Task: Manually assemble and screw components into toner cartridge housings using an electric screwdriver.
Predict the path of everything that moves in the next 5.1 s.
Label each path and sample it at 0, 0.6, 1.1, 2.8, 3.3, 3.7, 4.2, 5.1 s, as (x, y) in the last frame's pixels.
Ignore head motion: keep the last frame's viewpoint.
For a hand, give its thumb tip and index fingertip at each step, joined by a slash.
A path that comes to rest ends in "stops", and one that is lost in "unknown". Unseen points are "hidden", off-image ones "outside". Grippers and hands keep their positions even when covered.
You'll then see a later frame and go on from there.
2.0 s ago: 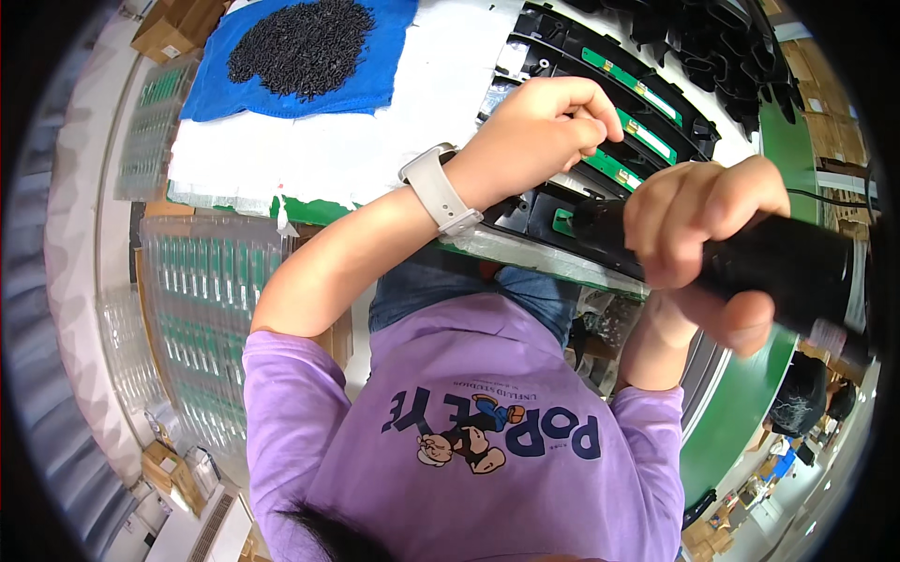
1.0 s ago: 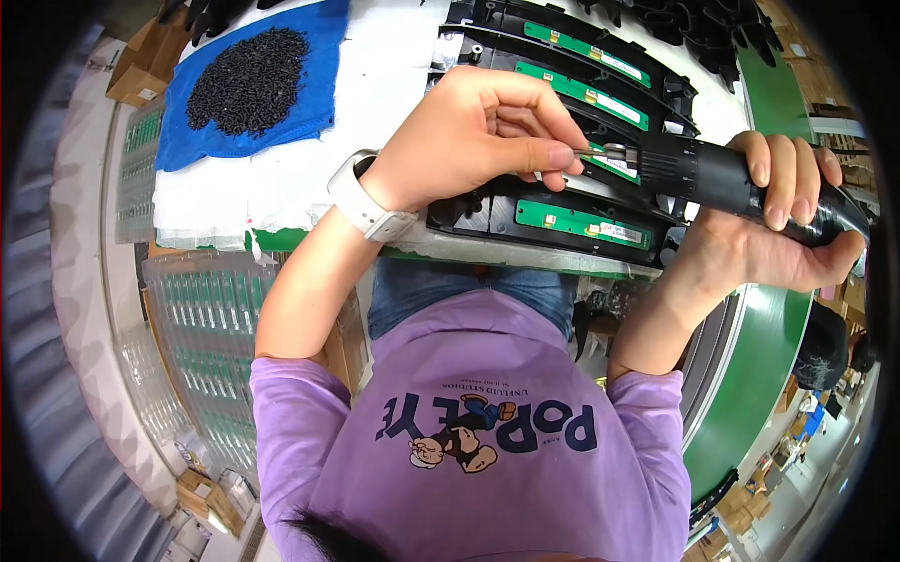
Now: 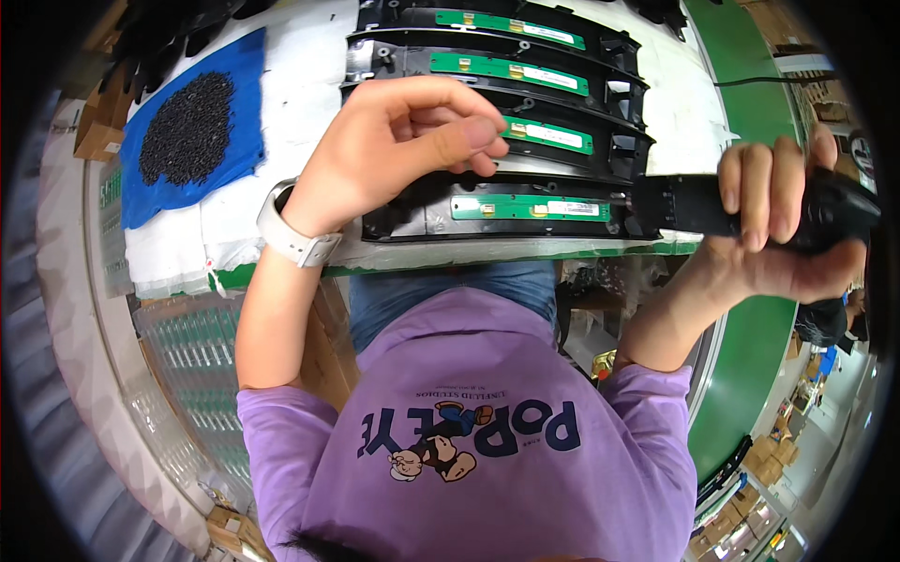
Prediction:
black electric screwdriver: (738, 207) (752, 234) (745, 232) (711, 154) stops
black housing with green circuit board: (513, 209) (513, 209) (513, 209) (513, 209) (501, 195) (643, 247) (758, 335) hidden
black housing with green circuit board: (523, 135) (523, 135) (523, 135) (523, 135) (542, 172) (693, 273) (764, 346) hidden
black housing with green circuit board: (499, 72) (499, 72) (499, 72) (499, 72) (552, 146) (690, 261) (769, 351) hidden
black housing with green circuit board: (501, 27) (501, 27) (501, 27) (497, 27) (567, 126) (700, 261) (771, 353) hidden
left hand: (478, 125)/(497, 125) (483, 135)/(497, 134) (488, 147)/(500, 140) (535, 363)/(559, 315) (561, 251)/(543, 184) (679, 312)/(666, 249) (733, 362)/(741, 343) (437, 135)/(432, 128)
right hand: (854, 287)/(820, 141) (829, 333)/(802, 180) (819, 317)/(787, 183) (554, 43)/(563, 12) (612, 239)/(567, 103) (664, 334)/(718, 264) (761, 359)/(769, 360) unknown

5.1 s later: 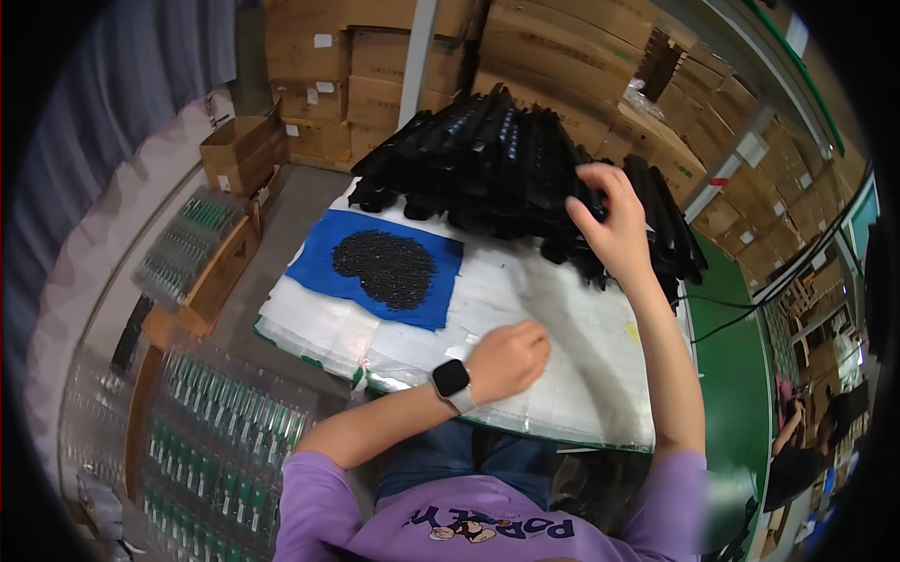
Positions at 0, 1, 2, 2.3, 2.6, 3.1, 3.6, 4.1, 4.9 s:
black housing with button holes: hidden (500, 114) (582, 111) (589, 309) (562, 327) (561, 319) stops
black housing with button holes: hidden (490, 118) (568, 115) (583, 319) (567, 338) (566, 354) (554, 348) stops
blue-grey rubber button strip: hidden hidden hidden hidden hidden (559, 347) (538, 350) (551, 331) (559, 340)
blue-grey rubber button strip: hidden hidden hidden (638, 333) (602, 337) hidden hidden hidden hidden
left hand: (543, 359)/(542, 354) (545, 383)/(543, 377) (545, 366)/(552, 356) (533, 317)/(549, 294) (523, 334)/(547, 317) (522, 352)/(529, 335) (526, 358)/(527, 345) (531, 326)/(539, 320) (537, 340)/(548, 327)
right hand: (573, 206)/(585, 175) (494, 149)/(514, 131) (593, 171)/(614, 134) (629, 402)/(654, 365) (619, 389)/(616, 358) (611, 339)/(613, 320) (570, 369)/(570, 356) (577, 347)/(578, 343) (596, 333)/(593, 333)

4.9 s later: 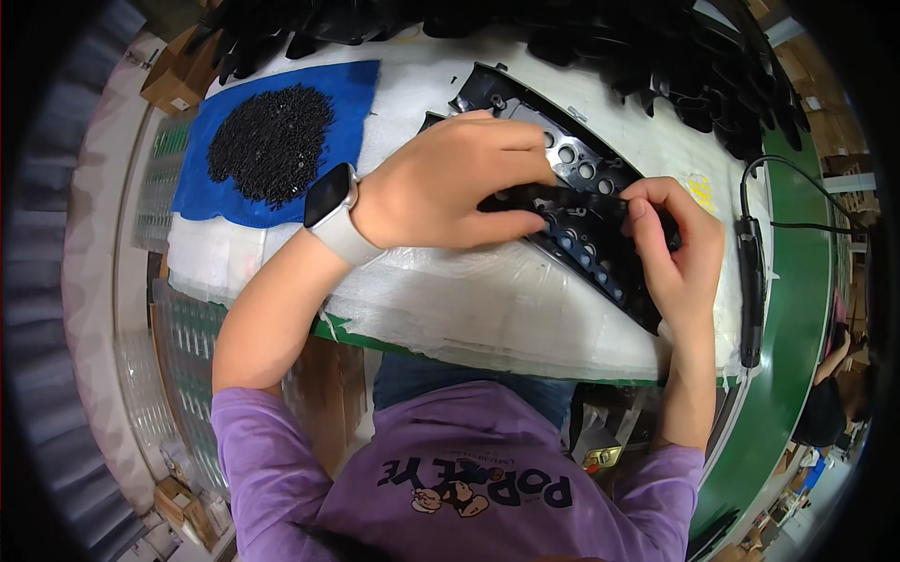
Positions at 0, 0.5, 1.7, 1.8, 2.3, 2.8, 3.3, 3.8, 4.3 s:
black housing with button holes: (574, 157) (590, 169) (588, 158) (588, 158) (588, 158) (588, 158) (607, 159) (592, 226) (602, 203)
black housing with button holes: (560, 239) (560, 239) (560, 239) (560, 239) (560, 239) (560, 239) (566, 265) (572, 305) (577, 278)
blue-grey rubber button strip: (574, 201) (596, 156) (585, 160) stops
blue-grey rubber button strip: (577, 253) (577, 253) (547, 236) (543, 232) (542, 227) (543, 234) (608, 277) stops
left hand: (524, 214)/(542, 190) (566, 146)/(575, 127) (503, 199)/(523, 183) (501, 208)/(521, 193) (503, 199)/(499, 186) (499, 221)/(509, 195) (494, 257)/(540, 204) (508, 305)/(550, 243) (527, 283)/(584, 217)
right hand: (638, 203)/(632, 201) (655, 193)/(653, 187) (578, 280)/(591, 264) (582, 273)/(592, 256) (591, 271)/(606, 247) (599, 267)/(613, 248) (673, 190)/(667, 172) (637, 226)/(630, 202) (644, 193)/(643, 181)

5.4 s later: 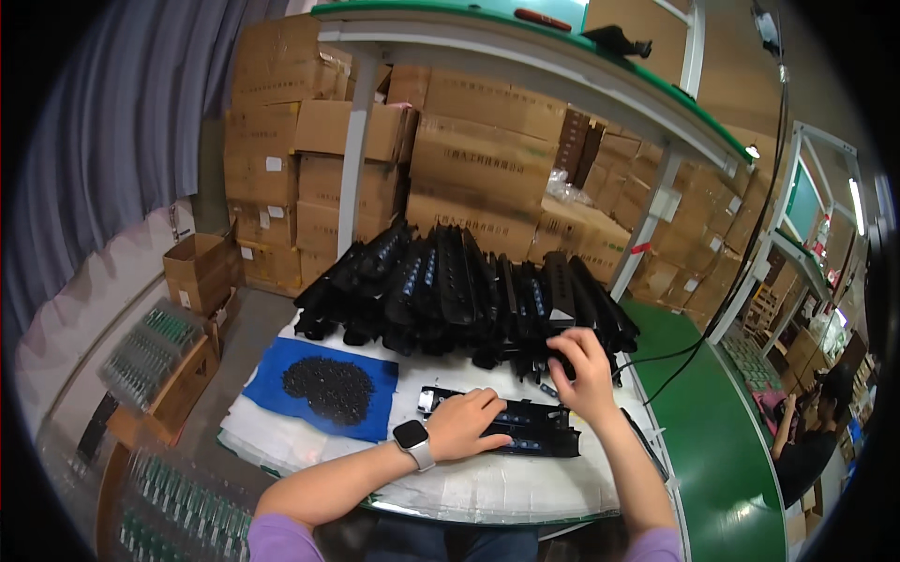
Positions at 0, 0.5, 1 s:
right hand: (558, 363)/(557, 345) (532, 25)/outside (549, 13)/(549, 6)

